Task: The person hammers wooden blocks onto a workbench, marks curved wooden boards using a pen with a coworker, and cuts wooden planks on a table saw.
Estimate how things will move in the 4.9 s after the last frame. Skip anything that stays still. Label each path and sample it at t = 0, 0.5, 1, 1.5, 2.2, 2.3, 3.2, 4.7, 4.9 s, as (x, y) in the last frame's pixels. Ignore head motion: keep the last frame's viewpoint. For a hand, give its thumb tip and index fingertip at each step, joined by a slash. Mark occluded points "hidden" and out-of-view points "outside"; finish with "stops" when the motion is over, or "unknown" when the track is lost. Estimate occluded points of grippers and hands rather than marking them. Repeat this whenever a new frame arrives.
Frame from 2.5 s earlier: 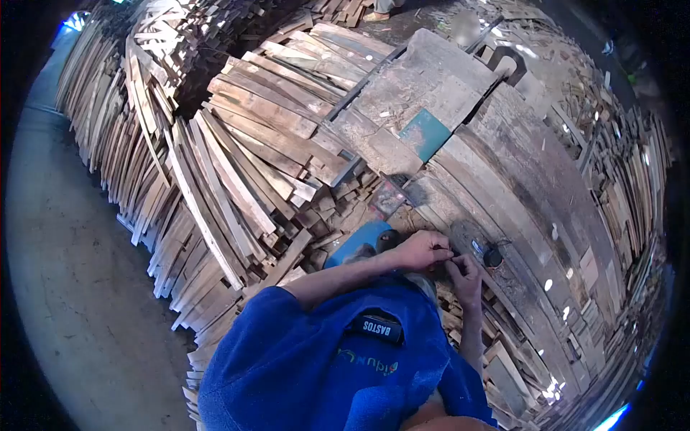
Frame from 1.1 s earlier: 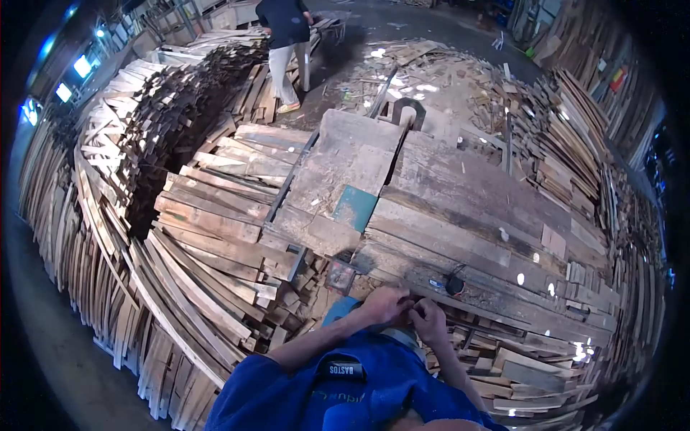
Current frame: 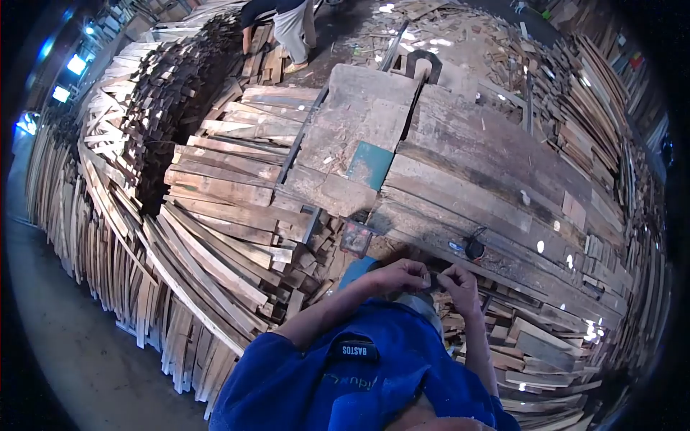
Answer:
left hand: (430, 281)/(426, 282) (435, 295)/(430, 287) (479, 298)/(480, 293) (531, 286)/(529, 281) (524, 293)/(520, 288) (519, 281)/(513, 278) (485, 264)/(481, 264) stops
right hand: (441, 277)/(443, 280) (455, 281)/(457, 281) (489, 288)/(482, 298) (531, 290)/(521, 297) (556, 291)/(551, 294) (538, 293)/(535, 295) (486, 276)/(481, 279) (508, 268)/(506, 272) (503, 263)/(505, 271)

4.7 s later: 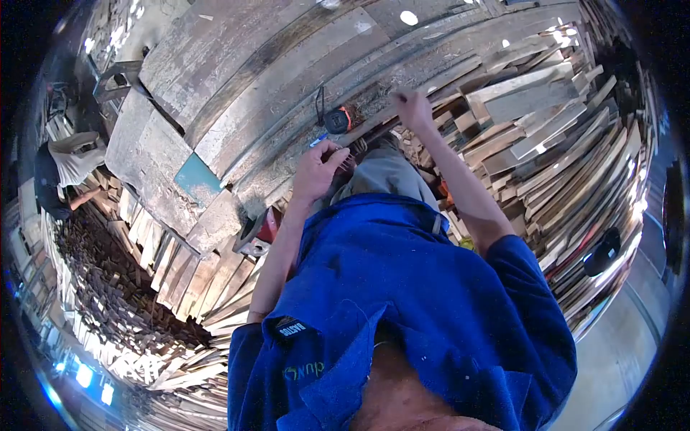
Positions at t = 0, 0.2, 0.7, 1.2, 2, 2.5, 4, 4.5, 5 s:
left hand: (345, 151)/(342, 156) (345, 153)/(340, 158) (337, 154)/(333, 158) (339, 154)/(333, 158) (338, 155)/(335, 160) (340, 147)/(338, 144) (360, 145)/(362, 149) (353, 143)/(347, 146) (351, 168)/(340, 158)
right hand: (389, 97)/(395, 97) (382, 91)/(396, 90) (391, 91)/(399, 87) (405, 94)/(404, 91) (417, 148)/(417, 144) (428, 10)/(379, 3) (379, 156)/(372, 170) (366, 160)/(367, 149) (362, 173)/(366, 168)

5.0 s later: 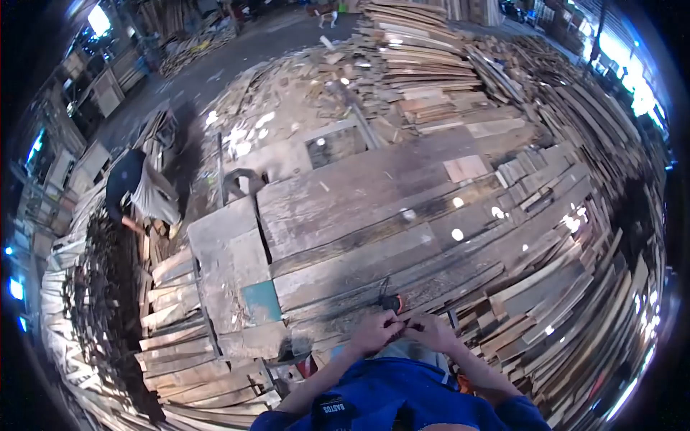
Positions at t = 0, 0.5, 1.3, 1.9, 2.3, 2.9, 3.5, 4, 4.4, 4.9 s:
small metal nail: hidden hidden hidden hidden hidden hidden (463, 275) (471, 267) (474, 205) (498, 167)
left hand: (402, 327)/(396, 321) (409, 319)/(411, 322) (426, 318)/(424, 314) (437, 286)/(435, 284) (447, 269)/(442, 266) (431, 288)/(428, 288) (469, 282)/(466, 277) (474, 272)/(472, 269) (474, 206)/(473, 207) (500, 167)/(496, 168)
right hand: (408, 333)/(410, 331) (421, 315)/(417, 316) (435, 296)/(432, 303) (450, 282)/(449, 285) (457, 268)/(459, 276) (458, 270)/(458, 274) (466, 273)/(463, 275) (477, 267)/(472, 269) (528, 220)/(527, 224) (540, 200)/(545, 213)

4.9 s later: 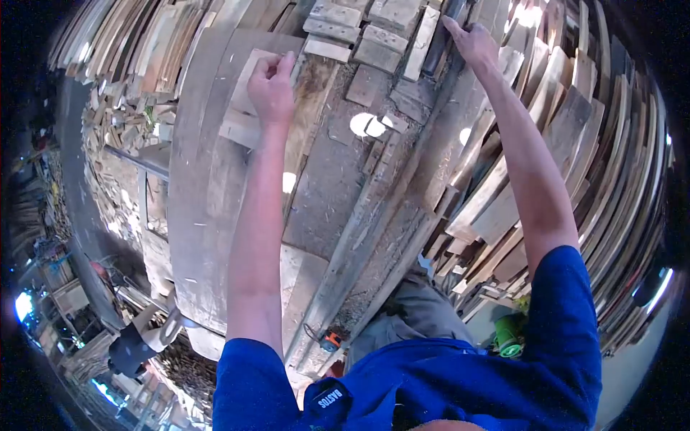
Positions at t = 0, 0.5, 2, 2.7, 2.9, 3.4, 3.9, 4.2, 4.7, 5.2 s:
claw hammer with dark handle: (443, 34) (441, 39) (460, 27) (352, 46) (350, 45) (366, 24) (398, 25) (379, 14) (359, 30) (351, 40)
small metal nail: (287, 56) (307, 40) (316, 46) hidden hidden hidden hidden hidden hidden hidden
left hand: (289, 54)/(287, 61) (311, 42)/(305, 47) (320, 48)/(312, 48) (323, 45)/(313, 44) (322, 47)/(312, 46) (323, 48)/(311, 47) (328, 51)/(300, 43) (331, 53)/(300, 47) (346, 62)/(300, 43) (341, 61)/(299, 43)
right hand: (444, 19)/(470, 32) (445, 13)/(466, 23) (457, 13)/(446, 19) (365, 65)/(377, 66) (359, 69)/(372, 70) (369, 46)/(376, 49) (406, 40)/(406, 49) (377, 23)/(377, 18) (373, 68)/(384, 69) (374, 67)/(386, 72)

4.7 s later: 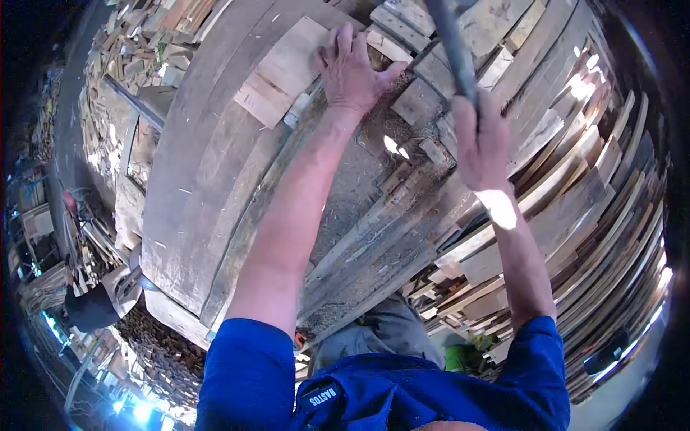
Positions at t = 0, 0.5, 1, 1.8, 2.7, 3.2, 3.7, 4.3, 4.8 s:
claw hammer with dark handle: (456, 54) (427, 53) (480, 18) (478, 31) (419, 76) (564, 197) (528, 244) (481, 219) (405, 187)
left hand: (407, 70)/(364, 30) (402, 67)/(363, 30) (401, 67)/(362, 31) (402, 69)/(363, 33) (389, 69)/(362, 35) (409, 68)/(364, 37) (489, 109)/(473, 93) (335, 187)/(323, 175) (332, 321)/(326, 315)
right hand: (455, 102)/(459, 104) (441, 92)/(447, 100) (459, 52)/(459, 59) (460, 60)/(472, 62) (457, 90)/(466, 88) (548, 224)/(530, 222) (509, 265)/(499, 265) (473, 233)/(472, 242) (426, 203)/(436, 183)

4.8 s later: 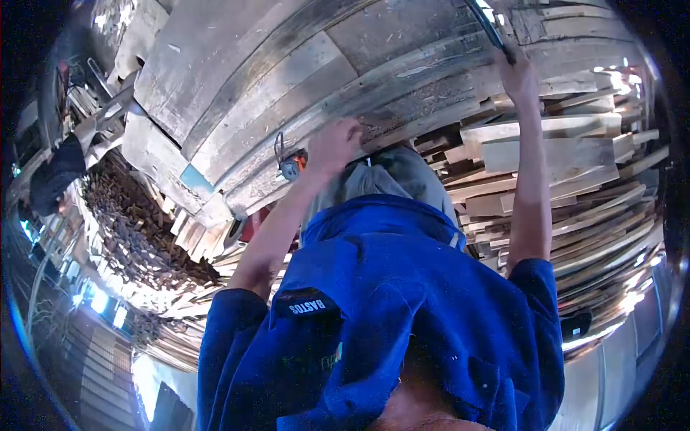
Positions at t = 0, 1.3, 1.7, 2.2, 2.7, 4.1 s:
small metal nail: hidden hidden (416, 75) (410, 73) (386, 66) outside
left hand: (362, 134)/(355, 128) (356, 91)/(364, 87) (410, 88)/(409, 85) (397, 72)/(406, 81) (385, 70)/(390, 72) outside
right hand: (496, 50)/(503, 44) (394, 68)/(387, 67) (429, 68)/(427, 68) (428, 69)/(426, 76) (448, 60)/(448, 70) (501, 48)/(515, 48)

